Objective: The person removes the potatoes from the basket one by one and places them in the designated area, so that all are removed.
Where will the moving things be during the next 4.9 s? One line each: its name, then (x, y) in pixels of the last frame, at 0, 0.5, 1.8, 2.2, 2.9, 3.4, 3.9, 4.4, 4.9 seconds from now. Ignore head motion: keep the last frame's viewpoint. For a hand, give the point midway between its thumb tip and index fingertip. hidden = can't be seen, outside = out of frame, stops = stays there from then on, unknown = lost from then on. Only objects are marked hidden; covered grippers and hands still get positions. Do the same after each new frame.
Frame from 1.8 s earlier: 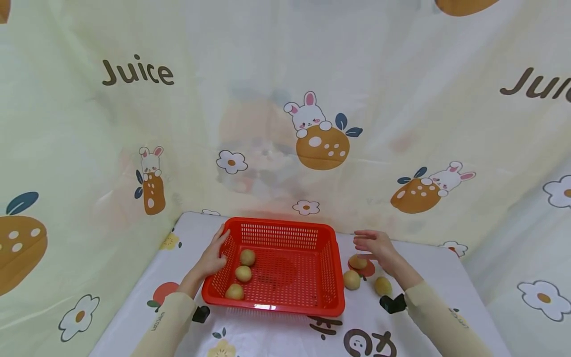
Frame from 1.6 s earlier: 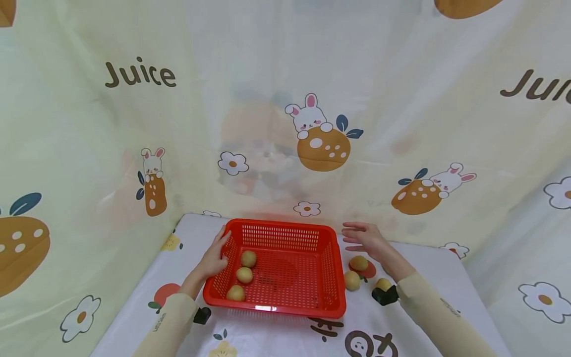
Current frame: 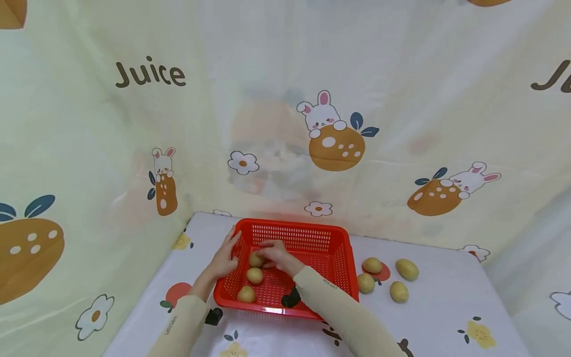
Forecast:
brownish round potato: (256, 259) (256, 258) (295, 251) (315, 252) (377, 258) (385, 283) (382, 293) (376, 303) (378, 305)
right hand: (268, 246) (267, 249) (307, 241) (326, 241) (386, 246) (396, 271) (392, 280) (386, 290) (386, 287)

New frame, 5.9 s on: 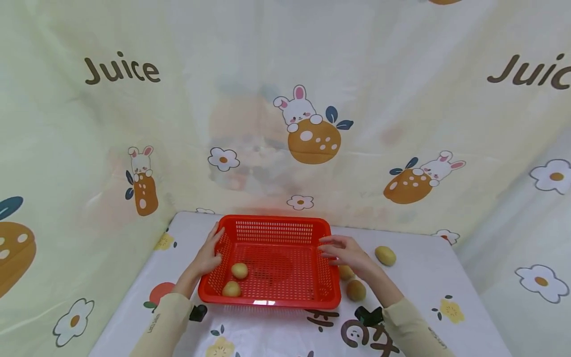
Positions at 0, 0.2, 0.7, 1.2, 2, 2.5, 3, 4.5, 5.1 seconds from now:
pale yellow potato: (239, 271) (239, 271) (239, 271) (239, 271) (239, 271) (239, 270) (238, 270) (268, 256) (279, 249)
right hand: (329, 241) (312, 241) (284, 241) (260, 242) (246, 256) (247, 261) (248, 262) (277, 248) (288, 242)

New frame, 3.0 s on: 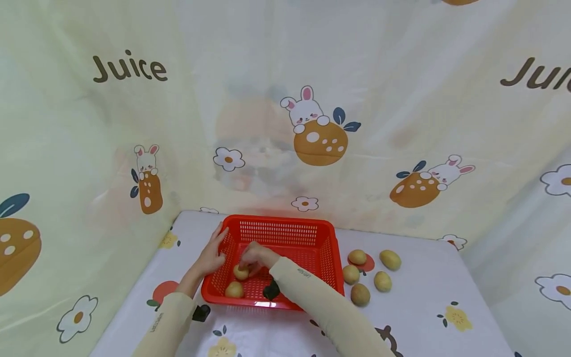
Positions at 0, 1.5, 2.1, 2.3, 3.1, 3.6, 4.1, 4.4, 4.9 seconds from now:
pale yellow potato: (242, 271) (272, 257) (283, 250) (290, 249) (332, 256) (361, 276) (376, 298) (374, 305) (375, 309)
right hand: (252, 263) (281, 250) (292, 244) (298, 243) (341, 249) (370, 267) (385, 289) (384, 294) (386, 299)

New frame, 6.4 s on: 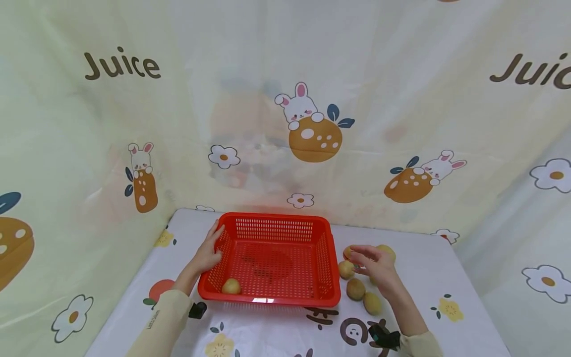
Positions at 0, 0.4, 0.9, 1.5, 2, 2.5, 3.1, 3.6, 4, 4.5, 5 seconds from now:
yellow potato: (231, 287) (231, 287) (231, 287) (231, 287) (231, 287) (227, 288) (227, 286) (231, 282) (238, 278) (258, 274) (282, 270)
right hand: (358, 246) (322, 236) (274, 240) (243, 253) (236, 269) (236, 276) (236, 275) (242, 270) (248, 266) (269, 263) (293, 260)

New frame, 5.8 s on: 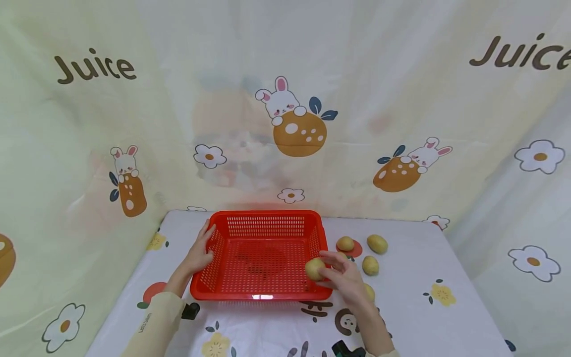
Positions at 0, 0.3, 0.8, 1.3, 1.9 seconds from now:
yellow potato: (315, 269) (338, 272) (379, 293) (386, 311) (385, 311)
right hand: (328, 257) (350, 262) (390, 281) (395, 299) (396, 299)

